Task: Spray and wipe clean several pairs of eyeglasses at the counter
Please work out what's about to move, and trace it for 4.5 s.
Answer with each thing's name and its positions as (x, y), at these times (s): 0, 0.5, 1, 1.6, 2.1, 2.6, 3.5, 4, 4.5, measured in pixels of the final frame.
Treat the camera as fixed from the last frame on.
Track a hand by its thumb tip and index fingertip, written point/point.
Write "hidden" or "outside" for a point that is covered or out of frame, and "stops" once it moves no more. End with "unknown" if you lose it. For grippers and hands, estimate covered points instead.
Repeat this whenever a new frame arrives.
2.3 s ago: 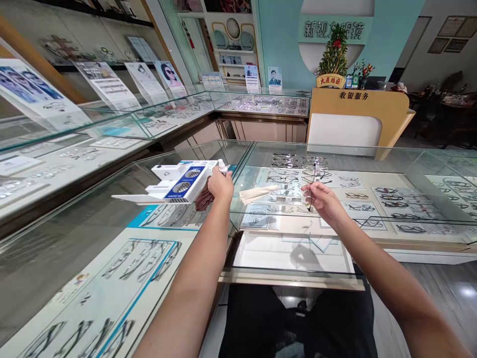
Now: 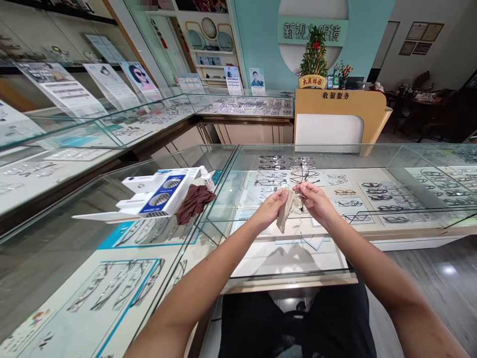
cream cleaning cloth: (285, 210) (290, 213) (287, 214) (288, 213) (291, 213) (286, 216) (277, 201) (279, 200) (277, 203)
thin metal-rimmed eyeglasses: (300, 194) (298, 195) (294, 197) (296, 199) (301, 200) (298, 200) (292, 199) (290, 196) (288, 198)
left hand: (289, 191)/(293, 195) (294, 197)/(294, 202) (294, 197)/(289, 204) (301, 202)/(294, 206) (299, 201)/(301, 204) (301, 201)/(296, 205) (272, 177)/(283, 188) (289, 196)/(287, 191) (279, 185)/(285, 196)
right hand: (299, 186)/(300, 190) (295, 189)/(297, 193) (292, 193)/(293, 197) (295, 191)/(296, 194) (298, 189)/(298, 191) (294, 192)/(294, 195) (288, 199)/(290, 203) (288, 199)/(290, 204) (286, 202)/(286, 206)

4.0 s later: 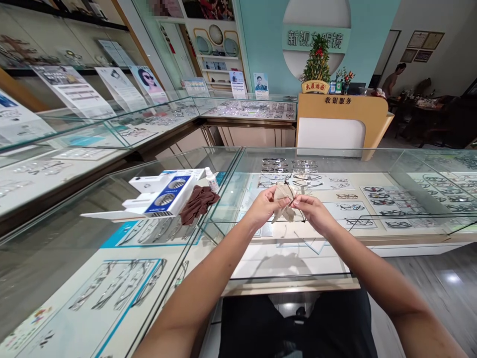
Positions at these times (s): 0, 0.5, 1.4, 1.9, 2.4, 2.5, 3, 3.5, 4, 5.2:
cream cleaning cloth: (283, 203) (281, 206) (275, 199) (254, 199) (227, 198) (227, 198) hidden hidden hidden hidden
thin metal-rimmed eyeglasses: (293, 199) (291, 201) (290, 201) (297, 196) (297, 192) (300, 189) (302, 137) (295, 135) (298, 131) (287, 130)
left hand: (292, 198)/(289, 194) (283, 188)/(288, 199) (271, 175)/(279, 184) (237, 176)/(232, 167) (298, 206)/(289, 172) (299, 200)/(290, 171) (293, 169)/(266, 120) (276, 155)/(257, 116) (271, 143)/(252, 114) (278, 146)/(239, 111)
right hand: (291, 202)/(293, 206) (289, 204)/(289, 208) (289, 203)/(289, 208) (297, 194)/(299, 201) (304, 194)/(307, 199) (307, 191)/(310, 196) (353, 143)/(321, 131) (323, 148)/(327, 124) (317, 146)/(327, 120) (313, 139)/(309, 114)

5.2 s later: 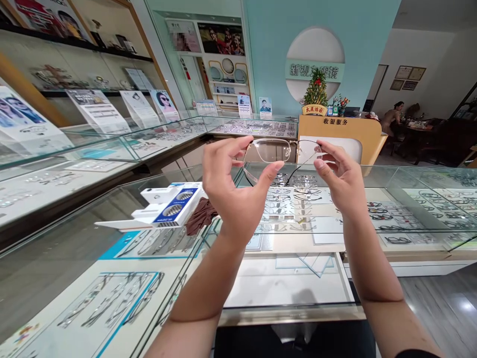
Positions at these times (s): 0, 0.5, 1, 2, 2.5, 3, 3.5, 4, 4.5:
left hand: (284, 165)/(255, 138) (279, 164)/(253, 134) (279, 161)/(257, 135) (281, 159)/(245, 138) (280, 159)/(259, 137) (277, 161)/(247, 135) (281, 170)/(251, 139) (283, 162)/(254, 130) (269, 152)/(253, 130)
right hand: (312, 159)/(309, 138) (316, 158)/(323, 135) (316, 164)/(331, 134) (306, 161)/(310, 144) (309, 162)/(321, 139) (324, 157)/(321, 136) (330, 148)/(317, 142) (326, 148)/(316, 146) (324, 148)/(311, 150)

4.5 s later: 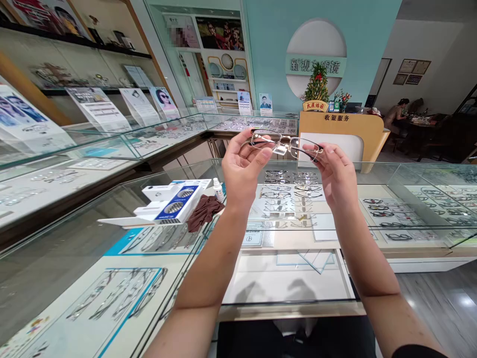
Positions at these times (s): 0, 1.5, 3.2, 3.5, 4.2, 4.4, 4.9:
thin metal-rimmed eyeglasses: (287, 146) (260, 192) (249, 188) stops
dark-framed eyeglasses: hidden hidden hidden (305, 192) (304, 201) (304, 259) (322, 235)
left hand: (268, 148)/(252, 126) (254, 207)/(261, 198) (252, 218)/(244, 209) (250, 220)/(243, 212) stops
right hand: (324, 144)/(311, 146) (253, 191)/(268, 196) unknown

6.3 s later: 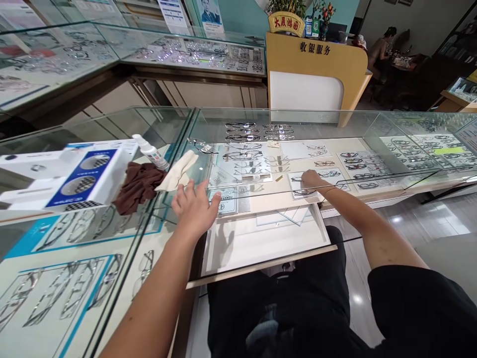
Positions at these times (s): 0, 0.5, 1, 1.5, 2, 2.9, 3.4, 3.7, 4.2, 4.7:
thin dark-rimmed eyeglasses: (279, 137) (279, 137) (279, 137) (279, 137) (279, 136) (303, 195) (298, 183) (295, 164) (296, 163) (292, 154)
left hand: (216, 191)/(205, 182) (216, 191)/(205, 182) (216, 192)/(206, 183) (241, 155)/(242, 152) (275, 140)/(274, 139) (311, 195)/(305, 198) (296, 183)/(294, 187) (294, 166)/(293, 169) (296, 167)/(294, 172) (298, 161)/(293, 163)
right hand: (301, 186)/(301, 179) (300, 185)/(300, 179) (299, 189)/(299, 185) (342, 165)/(338, 164) (347, 166)/(345, 163) stops

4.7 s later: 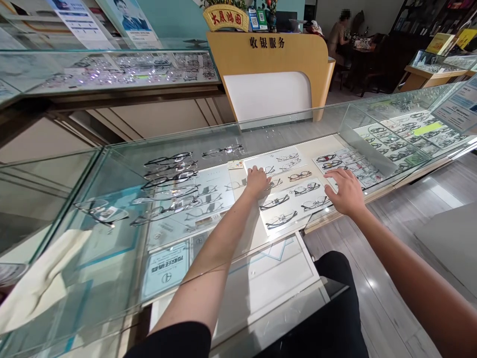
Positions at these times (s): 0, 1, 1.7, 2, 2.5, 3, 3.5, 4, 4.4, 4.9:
light thin-framed eyeglasses: (222, 151) (222, 151) (222, 151) (222, 151) (222, 151) (222, 151) (222, 151) (222, 151) (225, 153) (267, 291)
left hand: (270, 177)/(266, 179) (268, 172)/(267, 176) (291, 165)/(293, 168) (288, 164)/(291, 167) (291, 162)/(291, 163) (302, 210)/(301, 212) (279, 230)/(268, 241) (236, 163)/(230, 156) (239, 160)/(230, 156) (274, 277)/(283, 245)

